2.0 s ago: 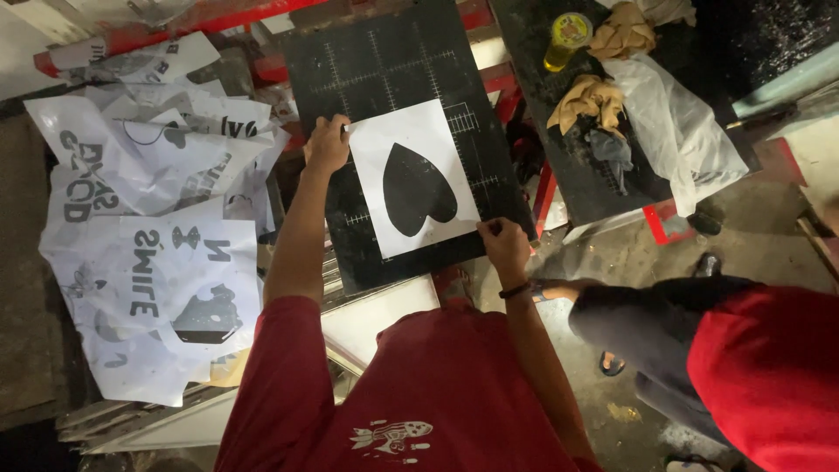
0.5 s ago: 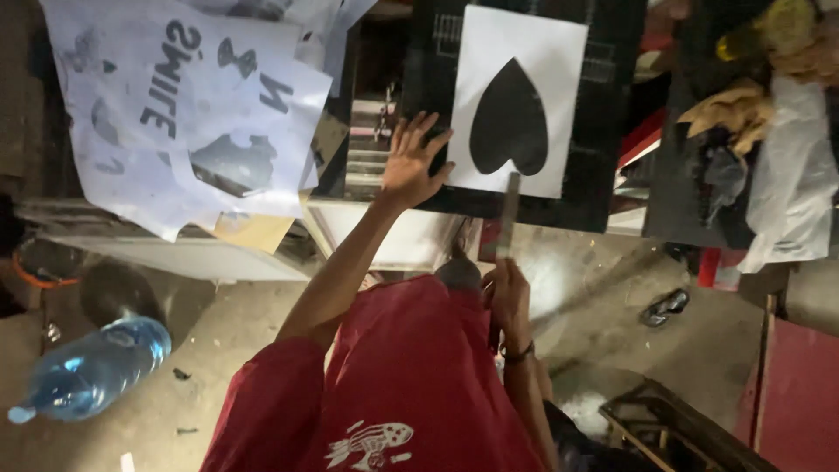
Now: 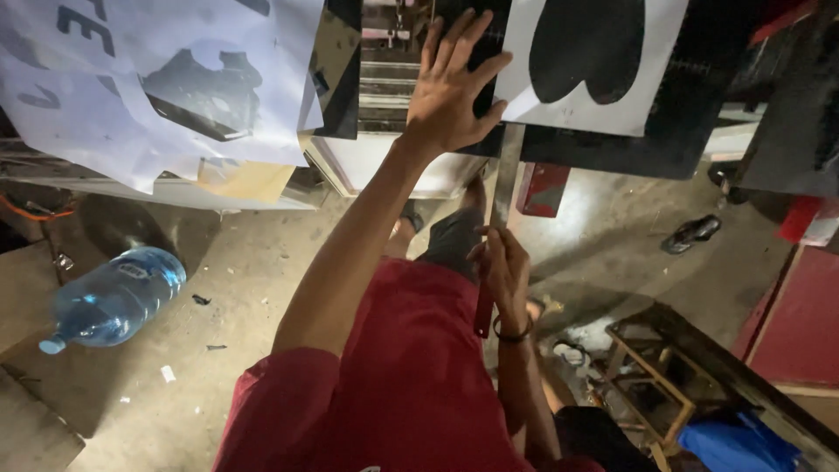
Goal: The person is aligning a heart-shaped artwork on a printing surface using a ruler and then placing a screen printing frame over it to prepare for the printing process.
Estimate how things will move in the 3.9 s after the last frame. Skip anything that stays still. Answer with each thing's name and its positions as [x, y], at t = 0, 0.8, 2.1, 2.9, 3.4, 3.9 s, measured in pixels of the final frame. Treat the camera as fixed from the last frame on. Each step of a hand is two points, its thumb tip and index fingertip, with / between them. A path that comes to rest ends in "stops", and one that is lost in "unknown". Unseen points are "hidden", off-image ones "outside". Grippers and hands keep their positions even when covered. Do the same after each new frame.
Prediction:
metal ruler: [499, 226] [489, 220] [493, 213] [492, 213] [495, 214] [545, 235]
right hand: [493, 232]/[475, 232] [484, 228]/[465, 231] [485, 226]/[471, 224] [481, 228]/[469, 223] [483, 227]/[471, 225] [539, 240]/[521, 239]

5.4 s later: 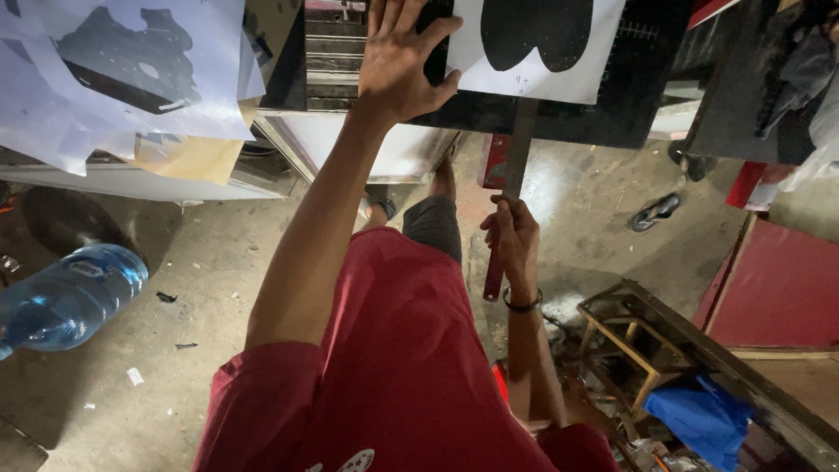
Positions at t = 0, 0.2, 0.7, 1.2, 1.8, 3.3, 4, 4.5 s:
metal ruler: [510, 197] [511, 197] [510, 197] [509, 197] [511, 198] [558, 205] stops
right hand: [503, 203]/[489, 199] [503, 203]/[492, 198] [503, 203]/[491, 200] [503, 204]/[491, 200] [505, 203]/[492, 198] [549, 210]/[541, 209] stops

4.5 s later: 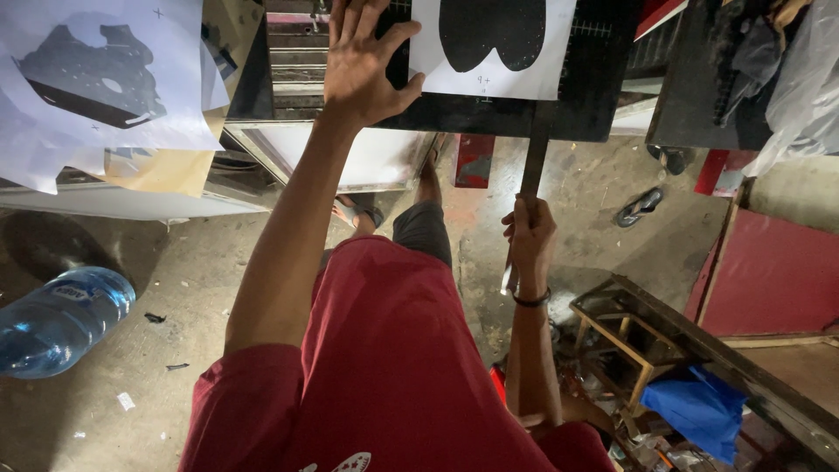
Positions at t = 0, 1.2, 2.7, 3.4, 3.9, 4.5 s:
metal ruler: [528, 197] [578, 63] outside [700, 35] [697, 81] [684, 43]
left hand: [423, 73]/[418, 25] [416, 84]/[418, 34] [463, 38]/outside outside [636, 40]/outside [634, 72]/outside
right hand: [519, 202]/[512, 206] [549, 100]/[573, 104] outside outside [708, 33]/[695, 51] [691, 9]/[672, 23]

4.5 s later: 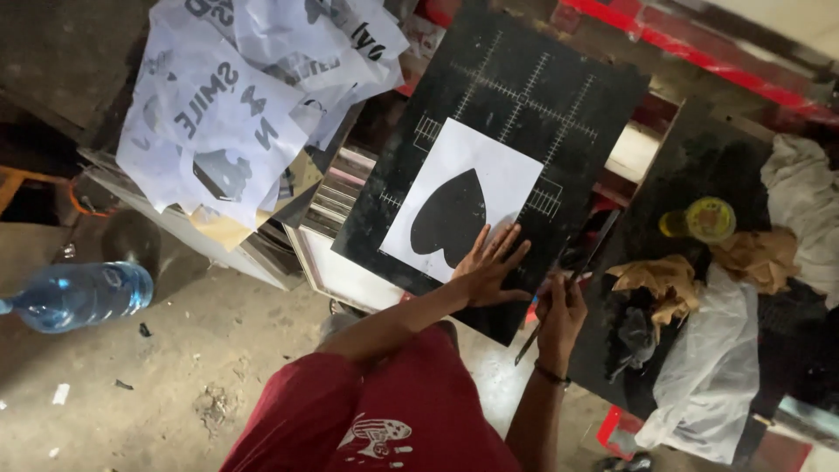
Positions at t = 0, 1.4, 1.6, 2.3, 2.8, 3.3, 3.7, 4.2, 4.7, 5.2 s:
metal ruler: [556, 296] [483, 263] [487, 260] [492, 275] [500, 271] stops
left hand: [529, 301]/[532, 243] [451, 245]/[432, 191] [452, 247]/[435, 192] [449, 209]/[429, 161] [459, 126]/[465, 113] [462, 127]/[460, 121] [457, 119]/[460, 118] [454, 128]/[462, 118] [472, 139]/[468, 127] [469, 132]/[468, 127]
right hand: [562, 277]/[551, 280] [464, 286]/[479, 294] [464, 288]/[480, 298] [464, 291]/[484, 298] [472, 291]/[490, 296] [476, 291]/[490, 295] [476, 287]/[490, 292] [470, 290]/[488, 293] stops

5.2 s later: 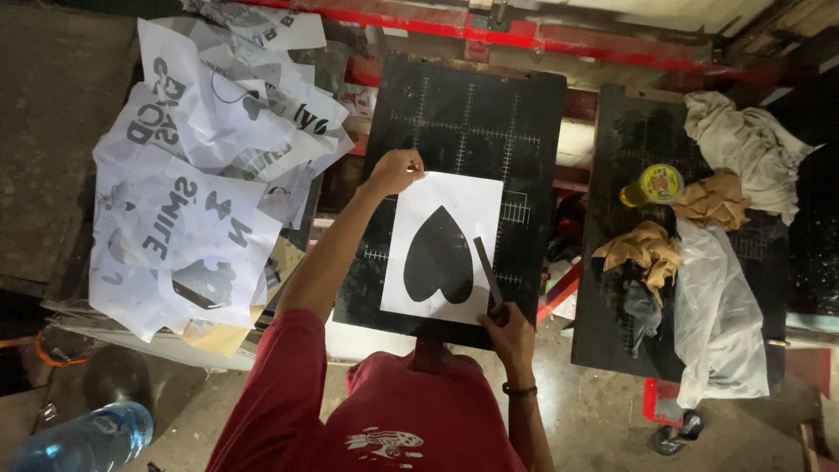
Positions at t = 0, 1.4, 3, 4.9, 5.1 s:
white paper with black heart print: [442, 248] [438, 268] stops
metal ruler: [494, 287] [496, 285] [398, 367] stops
left hand: [424, 176]/[422, 171] [397, 209]/[394, 193] [407, 313]/[392, 295] unknown
right hand: [473, 318]/[491, 315] [481, 315]/[495, 316] [396, 367]/[396, 373] stops

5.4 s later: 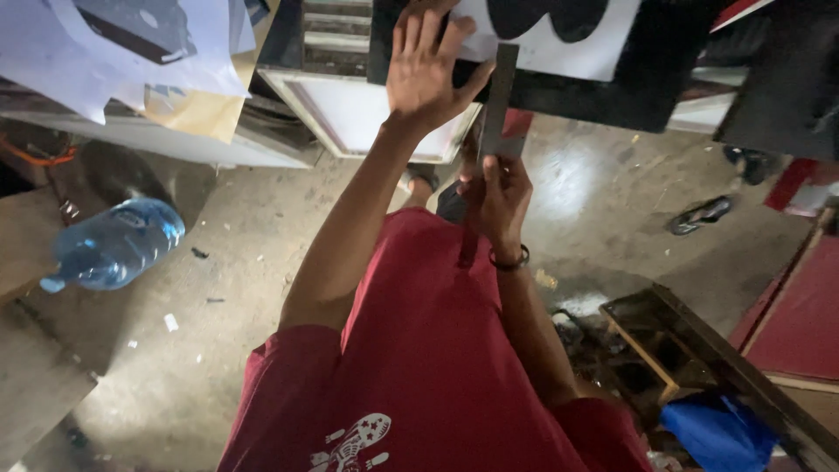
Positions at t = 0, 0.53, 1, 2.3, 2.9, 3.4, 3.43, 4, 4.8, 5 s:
metal ruler: [488, 155] [554, 172] [562, 179] [510, 185] [510, 185] [509, 182] [509, 182] [508, 181] [535, 199] [552, 198]
left hand: [493, 62]/[468, 30] [496, 70]/[477, 36] [552, 93]/[579, 83] [519, 56]/[573, 50] [522, 54]/[582, 50] [525, 61]/[582, 51] [527, 62]/[582, 51] [527, 59]/[583, 50] [541, 61]/[590, 64] [538, 57]/[595, 76]
right hand: [491, 157]/[486, 164] [560, 163]/[551, 166] [571, 171]/[561, 170] [516, 189]/[509, 187] [514, 186]/[504, 184] [512, 184]/[504, 182] [512, 184]/[504, 181] [510, 181]/[501, 182] [541, 199]/[533, 197] [557, 203]/[548, 198]

